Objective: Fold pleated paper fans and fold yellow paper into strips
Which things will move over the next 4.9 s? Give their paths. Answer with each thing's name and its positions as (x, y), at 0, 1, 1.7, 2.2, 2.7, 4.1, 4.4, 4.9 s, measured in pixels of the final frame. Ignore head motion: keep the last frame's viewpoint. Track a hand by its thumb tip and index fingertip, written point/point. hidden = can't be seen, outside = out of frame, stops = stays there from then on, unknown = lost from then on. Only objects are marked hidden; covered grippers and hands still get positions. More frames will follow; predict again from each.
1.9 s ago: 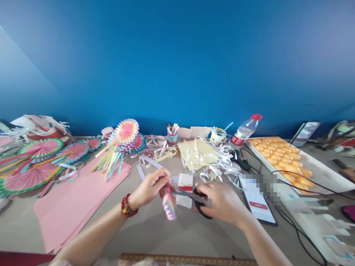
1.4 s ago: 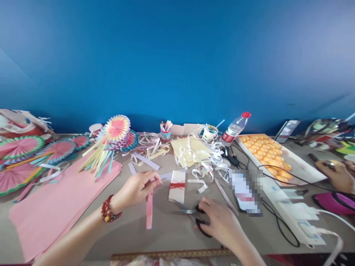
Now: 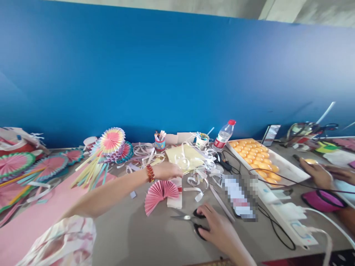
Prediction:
black-handled scissors: (190, 218) (191, 218) (190, 215) (192, 214) (200, 214) stops
pink pleated fan with yellow and purple rim: (159, 194) (159, 194) (161, 193) (158, 194) (162, 195) (162, 198) (161, 198) (169, 191)
white card wound with red thread: (176, 190) (187, 153) (187, 156) stops
left hand: (178, 176)/(182, 180) (181, 148)/(183, 147) (165, 202)/(165, 176) (156, 200)/(157, 180) (156, 201)/(152, 179) (161, 203)/(163, 204) (161, 204)/(164, 203) (153, 212)/(158, 210)
right hand: (205, 229)/(199, 218) (204, 227)/(201, 218) (203, 222)/(204, 219) (196, 215)/(198, 212) (168, 201)/(169, 202) (163, 211)/(169, 208) (163, 211)/(168, 210) (171, 197)/(174, 202)

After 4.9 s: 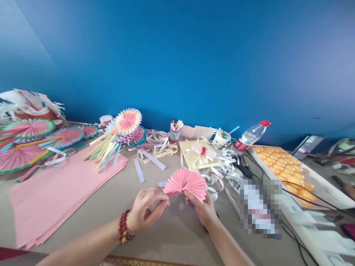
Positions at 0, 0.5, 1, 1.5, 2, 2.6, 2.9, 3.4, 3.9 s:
pink pleated fan with yellow and purple rim: (186, 183) (178, 197) (173, 199) stops
left hand: (165, 202)/(171, 201) (172, 203)/(176, 203) (175, 197)/(175, 201) (174, 194)/(173, 197) stops
right hand: (185, 191)/(186, 196) (178, 199)/(177, 203) (180, 193)/(182, 201) (180, 196)/(178, 199) (179, 200)/(177, 196) (178, 199)/(175, 198) stops

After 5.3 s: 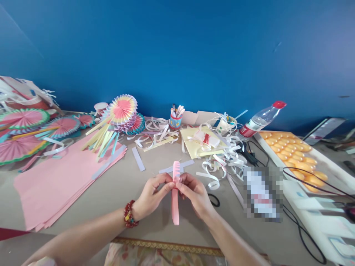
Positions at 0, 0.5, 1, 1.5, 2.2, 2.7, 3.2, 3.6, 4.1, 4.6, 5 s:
pink pleated fan with yellow and purple rim: (175, 191) (176, 186) (177, 186) (178, 185) (179, 183) (178, 185) (178, 185) (180, 183) (188, 181) (181, 191) (182, 189)
right hand: (178, 182)/(179, 185) (179, 180)/(180, 185) (179, 180)/(179, 184) (180, 179)/(179, 183) (180, 185)/(179, 185) (178, 186)/(178, 187) (177, 186)/(178, 187) (180, 184)/(179, 185) (189, 186)/(186, 183) (183, 192)/(177, 192) (184, 187)/(178, 190)

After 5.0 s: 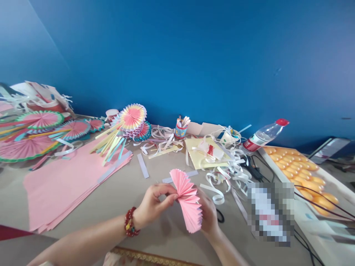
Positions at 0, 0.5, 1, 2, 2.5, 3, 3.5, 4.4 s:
pink pleated fan with yellow and purple rim: (187, 199) (186, 194) (186, 196) (175, 182) (178, 187) (180, 185) (183, 183) (175, 193)
left hand: (179, 194)/(179, 202) (178, 199)/(179, 203) (181, 199)/(178, 205) (171, 191)/(167, 198) (174, 197)/(176, 204) (175, 193)/(177, 202) (175, 188)/(176, 194) (173, 184)/(174, 180)
right hand: (189, 198)/(183, 200) (182, 199)/(182, 198) (180, 204)/(184, 199) (200, 186)/(193, 178) (189, 196)/(185, 177) (187, 190)/(187, 180) (190, 187)/(192, 180) (202, 198)/(199, 198)

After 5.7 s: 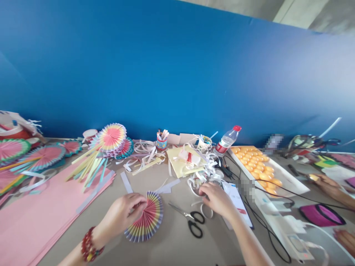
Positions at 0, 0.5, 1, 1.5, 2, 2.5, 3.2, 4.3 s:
curled white tape strip: hidden (205, 194) (205, 159) (168, 179) (167, 183) (166, 182) (165, 180) (167, 202)
left hand: (144, 204)/(148, 206) (151, 202)/(155, 206) (152, 196)/(156, 200) (164, 183)/(165, 181) (159, 177)/(158, 179) (158, 180)/(157, 184) (157, 195)/(158, 199) (162, 191)/(163, 199)
right hand: (207, 196)/(202, 197) (214, 196)/(203, 194) (212, 165)/(210, 171) (172, 185)/(171, 188) (172, 190)/(172, 189) (173, 187)/(174, 192) (176, 191)/(173, 193) (179, 208)/(175, 212)

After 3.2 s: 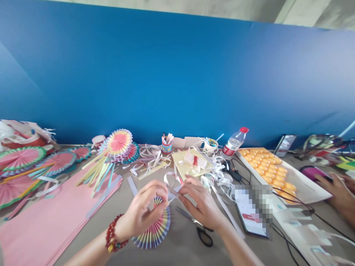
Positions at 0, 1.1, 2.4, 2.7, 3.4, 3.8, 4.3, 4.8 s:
white card wound with red thread: (195, 160) (195, 160) (195, 160) (197, 153) (195, 154) (205, 150) (199, 153) (185, 167)
stack of yellow paper: (190, 166) (190, 166) (190, 166) (189, 167) (191, 153) (202, 150) (196, 153) (189, 165)
curled white tape strip: (171, 185) (174, 207) hidden hidden hidden hidden hidden hidden
straight white tape strip: hidden hidden hidden hidden hidden hidden (175, 162) (147, 166)
left hand: (164, 200)/(165, 204) (169, 196)/(170, 205) (159, 195)/(162, 200) (175, 170)/(176, 168) unknown
right hand: (183, 196)/(180, 199) (187, 214)/(183, 218) (199, 166)/(197, 159) (199, 157)/(198, 155) (200, 165)/(196, 151) (209, 157)/(206, 146) (204, 163)/(200, 150) (189, 183)/(184, 163)

